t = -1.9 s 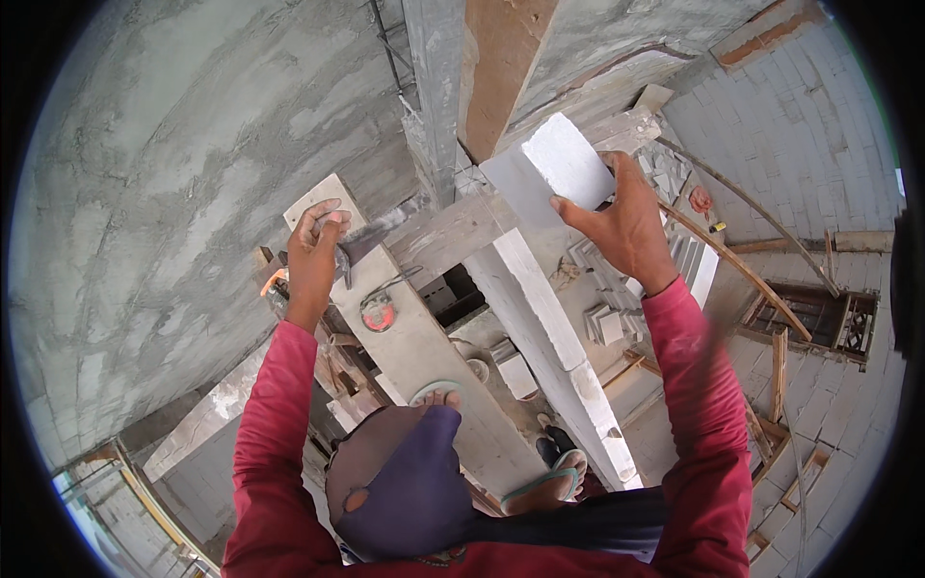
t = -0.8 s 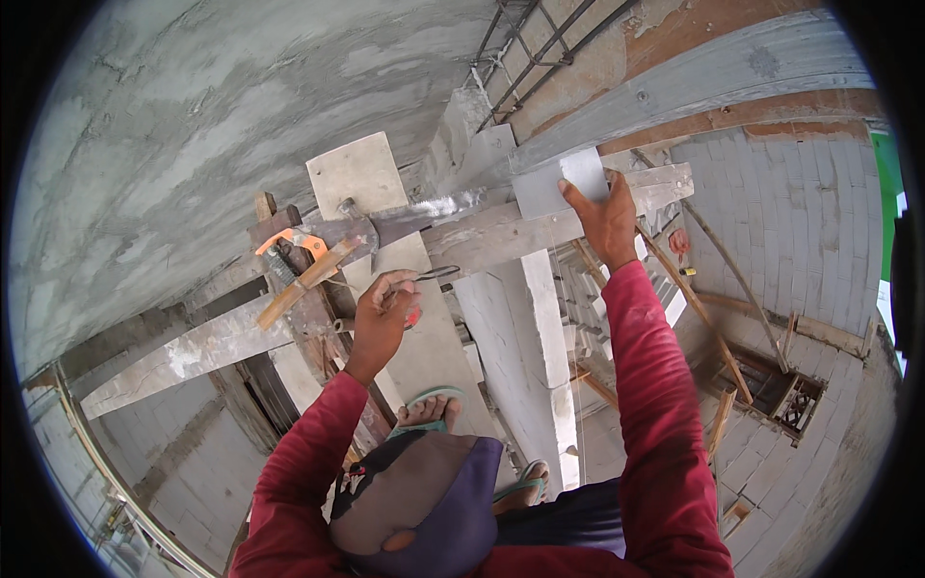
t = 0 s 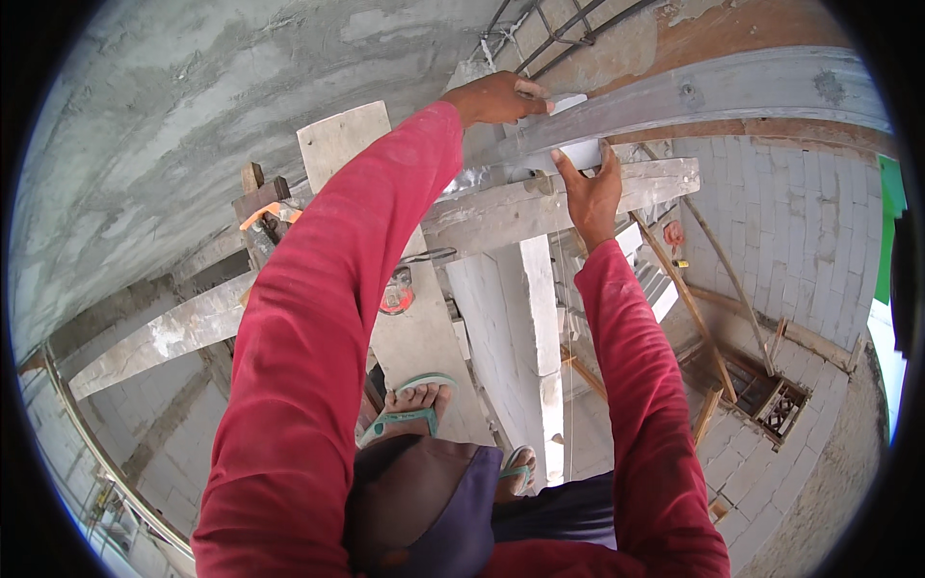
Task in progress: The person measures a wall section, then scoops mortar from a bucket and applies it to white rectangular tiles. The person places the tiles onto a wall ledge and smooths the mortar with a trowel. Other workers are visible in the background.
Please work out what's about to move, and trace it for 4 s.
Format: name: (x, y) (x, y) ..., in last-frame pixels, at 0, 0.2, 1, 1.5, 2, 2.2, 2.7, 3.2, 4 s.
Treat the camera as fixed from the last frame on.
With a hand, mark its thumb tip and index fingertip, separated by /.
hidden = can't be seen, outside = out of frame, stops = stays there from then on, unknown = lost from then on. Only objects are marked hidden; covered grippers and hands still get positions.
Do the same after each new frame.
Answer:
small white cut block: (569, 130) (565, 133) (549, 115) (549, 111) (546, 108) (541, 106) (527, 115) stops
left hand: (555, 111)/(542, 98) (547, 114)/(539, 100) (541, 111)/(526, 97) (539, 107)/(521, 98) (539, 104)/(521, 98) (532, 104)/(514, 96) (520, 93)/(499, 81) (529, 93)/(501, 77) (480, 99)/(470, 96)
right hand: (554, 154)/(594, 139) (545, 153)/(585, 139) (554, 149)/(575, 153) (557, 146)/(559, 152) (556, 144)/(552, 154) (552, 143)/(549, 155) (526, 128)/(536, 153) (525, 126)/(537, 152) (521, 127)/(542, 147)

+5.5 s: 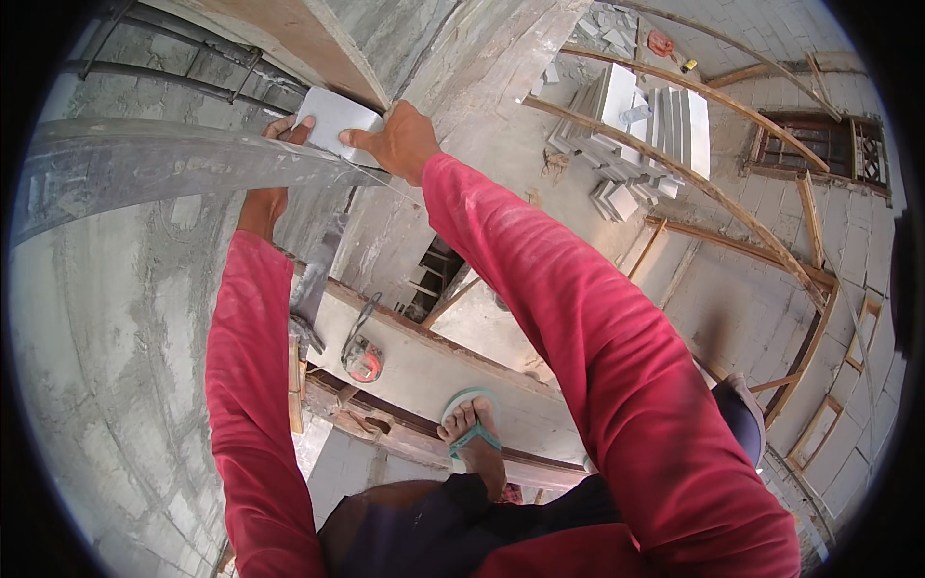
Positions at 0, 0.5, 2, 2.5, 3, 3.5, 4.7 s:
small white cut block: (338, 124) (345, 121) (380, 105) (388, 108) (361, 111) (349, 106) (343, 122)
left hand: (313, 120)/(297, 120) (316, 116)/(304, 119) (322, 119)/(323, 119) (324, 125)/(323, 118) (271, 135)/(286, 138) (332, 118)/(325, 111) (315, 121)/(306, 121)
right hand: (341, 141)/(390, 128) (348, 137)/(395, 124) (360, 125)/(397, 122) (361, 123)/(395, 122) (386, 117)/(409, 115) (374, 122)/(402, 119) (349, 137)/(394, 125)

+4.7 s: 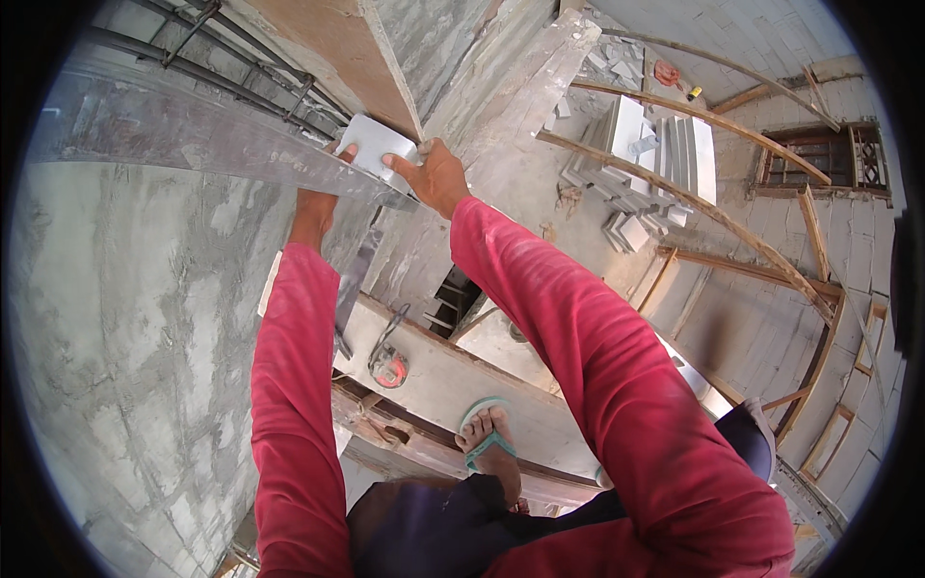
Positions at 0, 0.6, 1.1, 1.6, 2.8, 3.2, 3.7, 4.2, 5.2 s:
small white cut block: (377, 149) (372, 160) (365, 165) (370, 162) (397, 158) (397, 158) (397, 158) (397, 158) hidden
wooden-handled trowel: hidden hidden hidden hidden (699, 539) (649, 519) (660, 529) (643, 529) (657, 527)
left hand: (353, 146)/(342, 146) (352, 160)/(331, 155) (339, 155)/(327, 161) (345, 157)/(334, 154) (363, 226)/(368, 236) (581, 183)/(557, 195) (702, 347)/(690, 336) (658, 360)/(670, 357) (663, 506)/(679, 509)
right hand: (385, 162)/(423, 154) (555, 232)/(559, 214) (689, 336)/(693, 321) (698, 363)/(700, 349) (766, 504)/(760, 510) (649, 535)/(646, 541) (650, 548)/(655, 549) (634, 543)/(641, 542) (673, 511)/(675, 489)

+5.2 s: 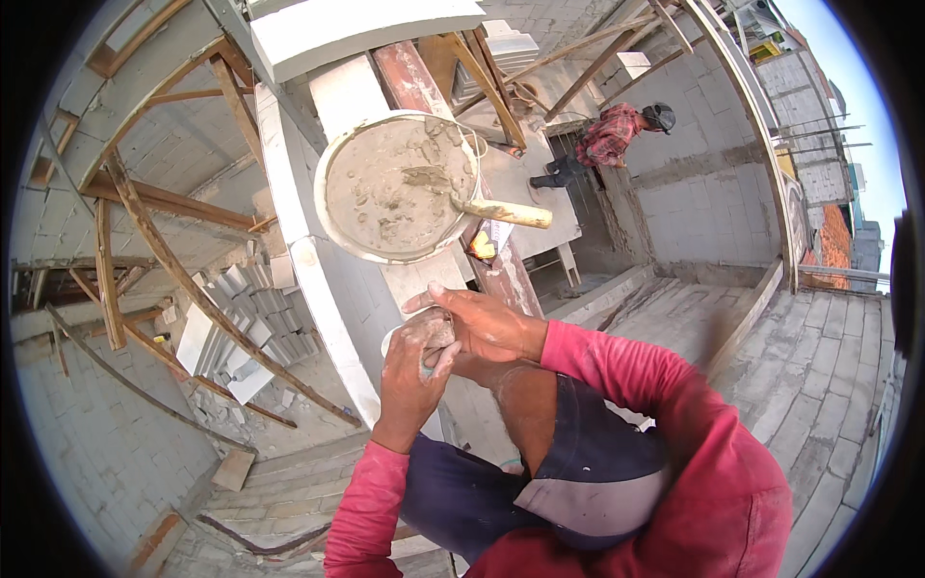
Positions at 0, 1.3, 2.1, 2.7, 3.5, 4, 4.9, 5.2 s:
wooden-handled trowel: (470, 204) (470, 204) (454, 196) (475, 184) (483, 187) (495, 214) (492, 168) (411, 281)
left hand: (452, 353)/(431, 323) (368, 364)/(366, 359) (386, 274)/(370, 268) (376, 335)/(375, 326) (306, 223)/(312, 224) (340, 218)/(340, 229) (428, 476)/(435, 472) (503, 518)/(509, 507)
right hand: (438, 291)/(415, 309) (578, 214)/(572, 220) (492, 227)/(494, 200) (504, 192)/(515, 175) (510, 203)/(521, 187) (477, 152)/(482, 168) (525, 167)/(551, 162) (432, 252)/(434, 227)

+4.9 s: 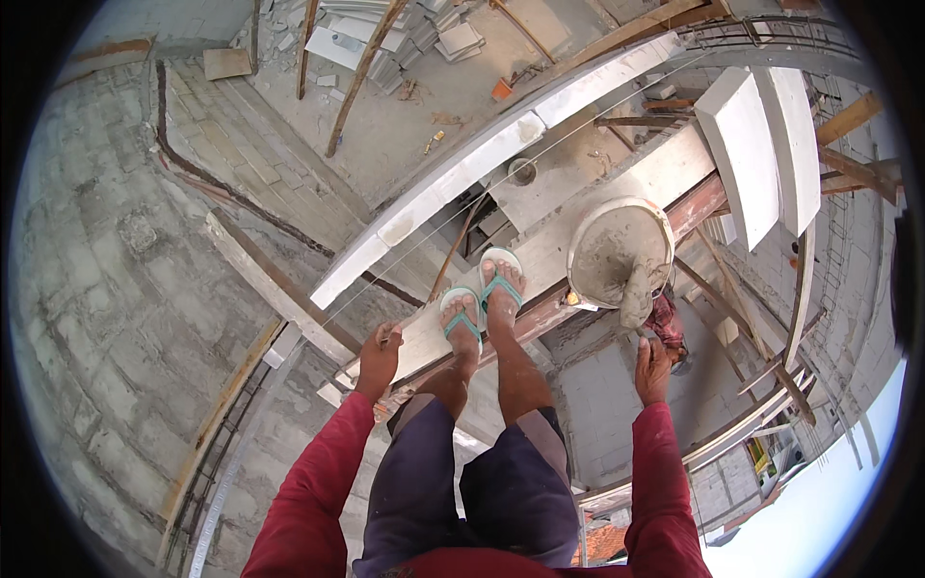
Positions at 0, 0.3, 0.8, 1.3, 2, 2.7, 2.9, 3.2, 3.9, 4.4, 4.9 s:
wooden-handled trowel: (637, 311) (560, 285) (382, 304) (339, 287) (365, 259) (402, 227) (404, 231) (383, 260) (342, 281) (341, 277) (355, 273)
left hand: (402, 329)/(399, 325) (380, 384)/(384, 379) (405, 392)/(409, 386) (444, 410)/(446, 404) (467, 406)/(473, 400) (463, 401)/(468, 394) (463, 400)/(468, 393) (467, 398)/(472, 391) (486, 398)/(493, 391) unknown
right hand: (641, 338)/(644, 349) (588, 308)/(601, 300) (400, 306)/(408, 296) (364, 292)/(355, 285) (389, 262)/(377, 257) (431, 237)/(420, 227) (431, 237)/(419, 228) (403, 265)/(390, 259) (361, 281)/(348, 277) (370, 280)/(356, 271) (385, 275)/(370, 268)

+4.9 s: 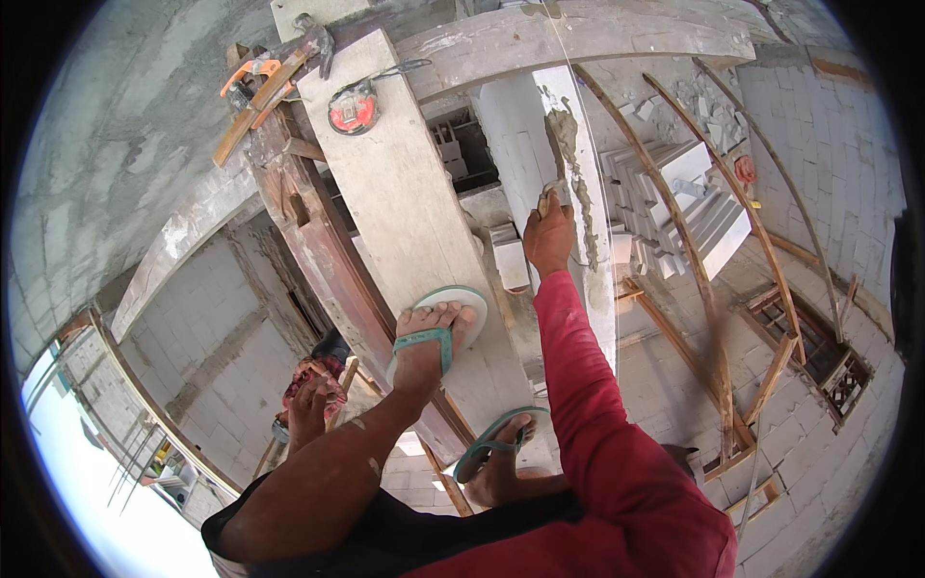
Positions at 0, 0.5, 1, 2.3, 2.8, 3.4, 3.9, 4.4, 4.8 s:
wooden-handled trowel: (555, 162) (561, 134) (577, 154) (580, 206) (545, 216) (529, 241) (519, 135) (537, 190) (529, 222)
right hand: (535, 215)/(551, 192) (547, 183)/(563, 157) (571, 194)/(573, 198) (550, 250)/(571, 229) (525, 249)/(544, 235) (511, 268)/(521, 262) (509, 174)/(513, 182) (527, 223)/(523, 220) (526, 246)/(521, 263)

